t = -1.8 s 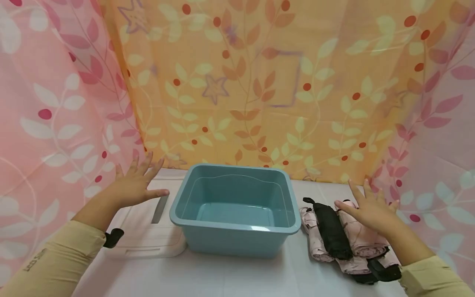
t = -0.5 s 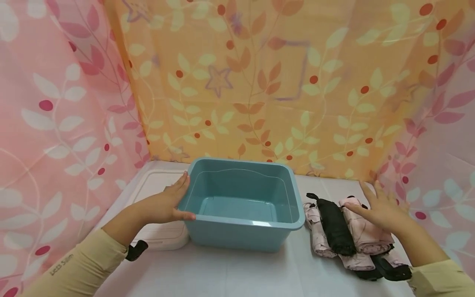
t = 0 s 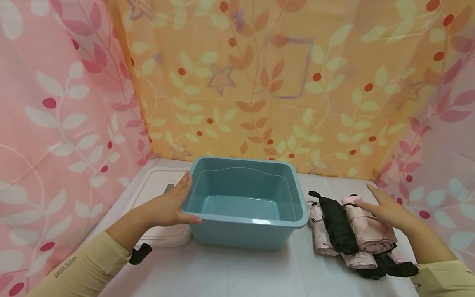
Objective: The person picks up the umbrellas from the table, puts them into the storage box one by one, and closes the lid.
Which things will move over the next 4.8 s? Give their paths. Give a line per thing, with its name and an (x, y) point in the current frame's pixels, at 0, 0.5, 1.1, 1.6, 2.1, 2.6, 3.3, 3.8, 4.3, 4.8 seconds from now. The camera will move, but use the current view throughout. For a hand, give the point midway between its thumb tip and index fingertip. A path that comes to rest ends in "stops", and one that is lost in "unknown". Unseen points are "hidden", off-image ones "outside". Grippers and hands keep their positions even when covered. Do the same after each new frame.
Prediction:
pink folded umbrella with black strap: (368, 226) (368, 226) (368, 226) (365, 225) (365, 225) (364, 225) (364, 204) (347, 181) (314, 164) (286, 163)
right hand: (363, 193) (375, 201) (368, 219) (363, 220) (362, 221) (363, 221) (365, 195) (346, 171) (313, 157) (286, 160)

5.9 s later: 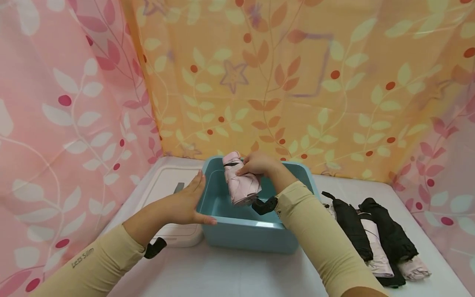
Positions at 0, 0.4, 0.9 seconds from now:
pink folded umbrella with black strap: (240, 178) (227, 184) (223, 188)
right hand: (239, 175) (225, 181) (221, 183)

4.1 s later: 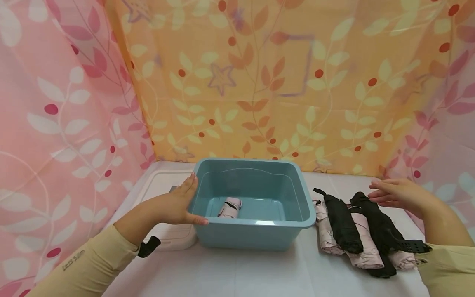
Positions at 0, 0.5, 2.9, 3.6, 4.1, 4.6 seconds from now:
black folded umbrella: (378, 221) (378, 221) hidden hidden (343, 176) hidden
right hand: (373, 186) (384, 201) unknown

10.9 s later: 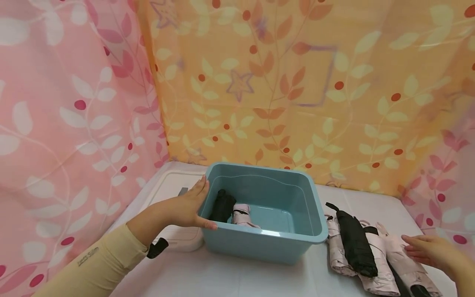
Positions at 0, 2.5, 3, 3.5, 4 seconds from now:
pale pink folded umbrella: (407, 262) hidden (414, 234) (366, 207) (315, 178)

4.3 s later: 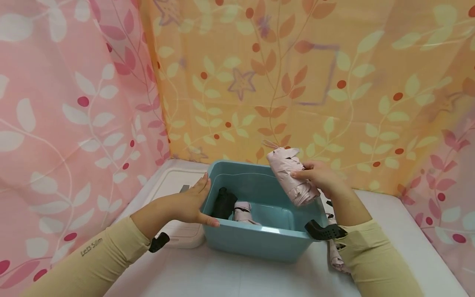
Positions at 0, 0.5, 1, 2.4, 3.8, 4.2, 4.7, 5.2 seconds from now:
pale pink folded umbrella: hidden (279, 184) (278, 191) (286, 217) stops

